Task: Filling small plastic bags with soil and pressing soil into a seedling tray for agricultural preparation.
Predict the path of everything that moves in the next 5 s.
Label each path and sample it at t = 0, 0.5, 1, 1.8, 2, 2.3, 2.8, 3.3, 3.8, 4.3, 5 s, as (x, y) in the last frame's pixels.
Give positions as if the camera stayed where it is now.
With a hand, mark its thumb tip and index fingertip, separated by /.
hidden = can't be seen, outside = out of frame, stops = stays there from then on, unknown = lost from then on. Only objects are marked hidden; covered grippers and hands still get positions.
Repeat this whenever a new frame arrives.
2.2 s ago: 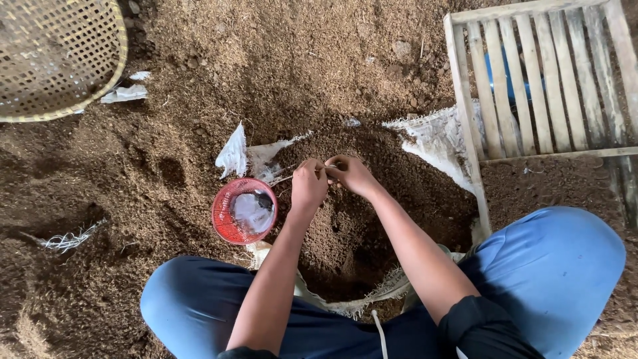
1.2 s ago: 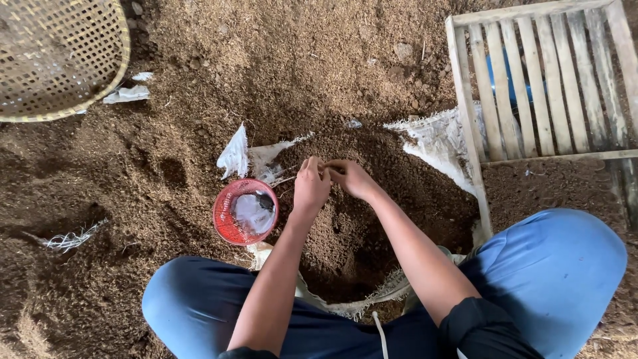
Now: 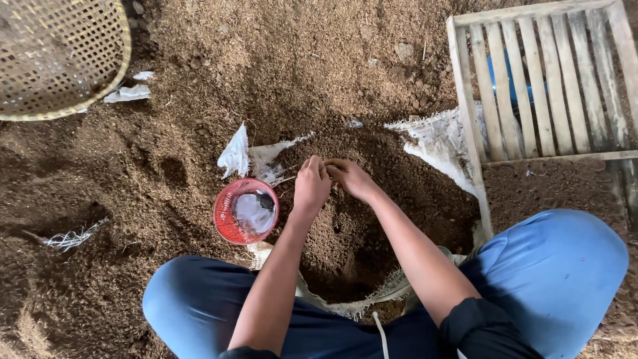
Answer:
small clear plastic seedling bag with soil: (326, 170) (327, 169) (332, 168) (327, 166) (327, 170) (328, 170) (325, 167) (328, 169) (339, 179) (338, 178) (327, 170)
left hand: (323, 171)/(322, 172) (321, 168)/(322, 169) (346, 179)/(333, 159) (338, 170)/(330, 157) (340, 169)/(332, 157) (341, 171)/(333, 158) (337, 171)/(327, 157) (341, 176)/(333, 159) (350, 187)/(345, 170) (349, 187)/(344, 168) (341, 173)/(334, 158)
right hand: (328, 168)/(322, 165) (330, 169)/(336, 161) (338, 158)/(336, 155) (335, 153)/(333, 148) (331, 166)/(337, 159) (335, 165)/(340, 160) (349, 158)/(347, 158) (335, 189)/(344, 200) (361, 107)/(357, 134) (361, 109)/(359, 140) (329, 169)/(353, 166)

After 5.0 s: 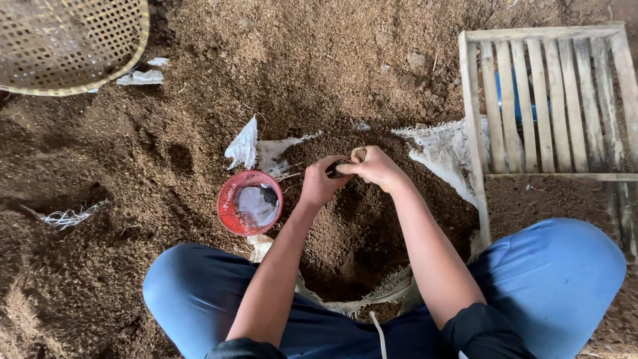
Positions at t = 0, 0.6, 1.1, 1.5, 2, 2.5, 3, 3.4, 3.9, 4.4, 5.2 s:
small clear plastic seedling bag with soil: (339, 169) (345, 175) (348, 177) (339, 170) (341, 171) (350, 178) (349, 176) (341, 170) (342, 167) (341, 166) (335, 159)
left hand: (352, 172)/(346, 158) (358, 181)/(352, 164) (359, 185)/(353, 165) (352, 174)/(345, 158) (354, 175)/(345, 159) (362, 188)/(358, 167) (361, 185)/(353, 163) (353, 177)/(345, 157) (354, 175)/(342, 156) (353, 171)/(343, 155) (346, 164)/(336, 150)
right hand: (341, 167)/(364, 167) (371, 112)/(369, 137) (373, 115)/(371, 143) (341, 169)/(370, 168) (347, 146)/(368, 162) (376, 113)/(376, 142) (374, 116)/(375, 144) (335, 142)/(339, 131) (345, 145)/(349, 145) (332, 169)/(340, 154) (343, 162)/(341, 145)

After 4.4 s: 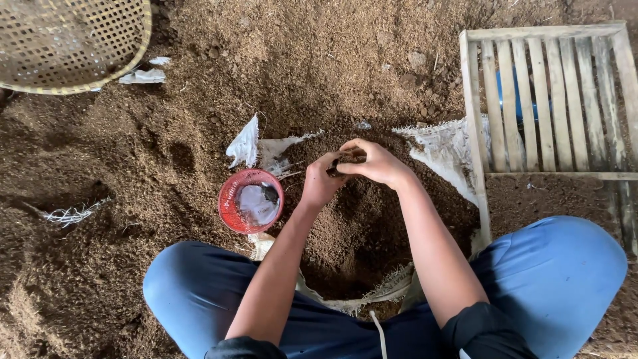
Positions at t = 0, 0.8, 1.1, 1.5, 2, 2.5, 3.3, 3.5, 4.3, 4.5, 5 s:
small clear plastic seedling bag with soil: (342, 164) (336, 157) (345, 154) (398, 110) outside outside outside outside outside outside outside
left hand: (354, 169)/(344, 152) (347, 162)/(337, 148) (353, 160)/(340, 141) (335, 176)/(324, 156) (375, 195)/(380, 185) (453, 203)/(463, 199) (464, 200)/(475, 197) (506, 202)/(521, 199) outside outside (624, 232)/outside
right hand: (333, 167)/(341, 152) (344, 159)/(342, 143) (346, 167)/(346, 146) (383, 123)/(384, 103) outside outside outside outside outside outside outside

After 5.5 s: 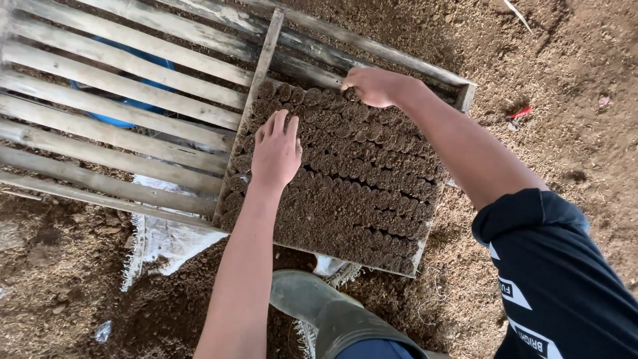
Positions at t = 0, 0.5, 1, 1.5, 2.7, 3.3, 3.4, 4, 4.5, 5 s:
small clear plastic seedling bag with soil: (352, 94) (353, 93) (358, 92) (357, 95) (356, 140) stops
left hand: (297, 140)/(296, 121) (296, 139)/(294, 122) (297, 139)/(295, 122) (296, 142)/(293, 125) (283, 203)/(266, 176) (295, 216)/(284, 186) (297, 216)/(286, 187) (334, 215)/(331, 184) (316, 214)/(310, 182) (331, 234)/(330, 202)
right hand: (356, 87)/(342, 87) (356, 90)/(344, 87) (359, 89)/(350, 88) (358, 89)/(350, 90) (288, 187)/(283, 149) (323, 213)/(330, 178) (317, 235)/(316, 199) (384, 190)/(402, 161) (325, 241)/(328, 203) (363, 227)/(378, 194)

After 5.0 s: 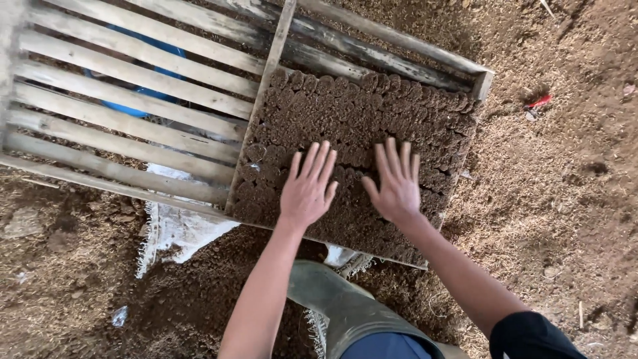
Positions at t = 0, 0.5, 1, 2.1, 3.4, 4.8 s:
left hand: (333, 181)/(334, 151) (272, 165)/(255, 137) (285, 167)/(274, 137) (131, 350)/(112, 323) outside outside
right hand: (364, 175)/(380, 145) (280, 148)/(286, 112) (308, 217)/(300, 184) (200, 219)/(196, 219) outside outside

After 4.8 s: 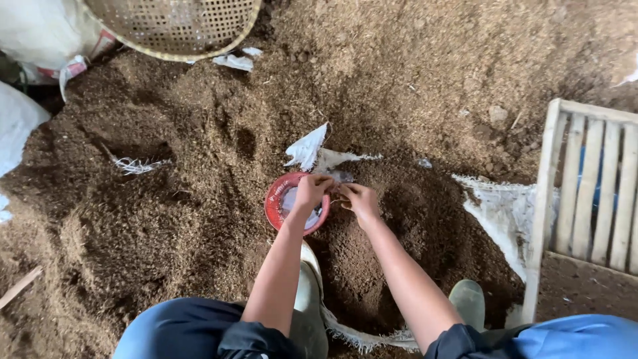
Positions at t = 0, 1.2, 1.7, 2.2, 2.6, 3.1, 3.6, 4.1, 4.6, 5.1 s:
small empty clear plastic bag: (337, 181) (403, 195) (401, 196) (406, 190) stops
left hand: (332, 183)/(332, 179) (392, 192)/(391, 193) (397, 198)/(398, 194) (399, 197)/(400, 194) (402, 200)/(402, 195) (402, 201)/(403, 195) (400, 193)/(401, 193) (397, 195)/(396, 192) (401, 192)/(402, 195) (395, 191)/(396, 190)
right hand: (340, 188)/(341, 187) (414, 194)/(424, 189) (403, 197)/(402, 193) (407, 198)/(408, 195) (406, 198)/(407, 195) (408, 198)/(408, 197) (411, 191)/(413, 190) (410, 191)/(419, 187) (405, 195)/(406, 188) (411, 193)/(411, 189)

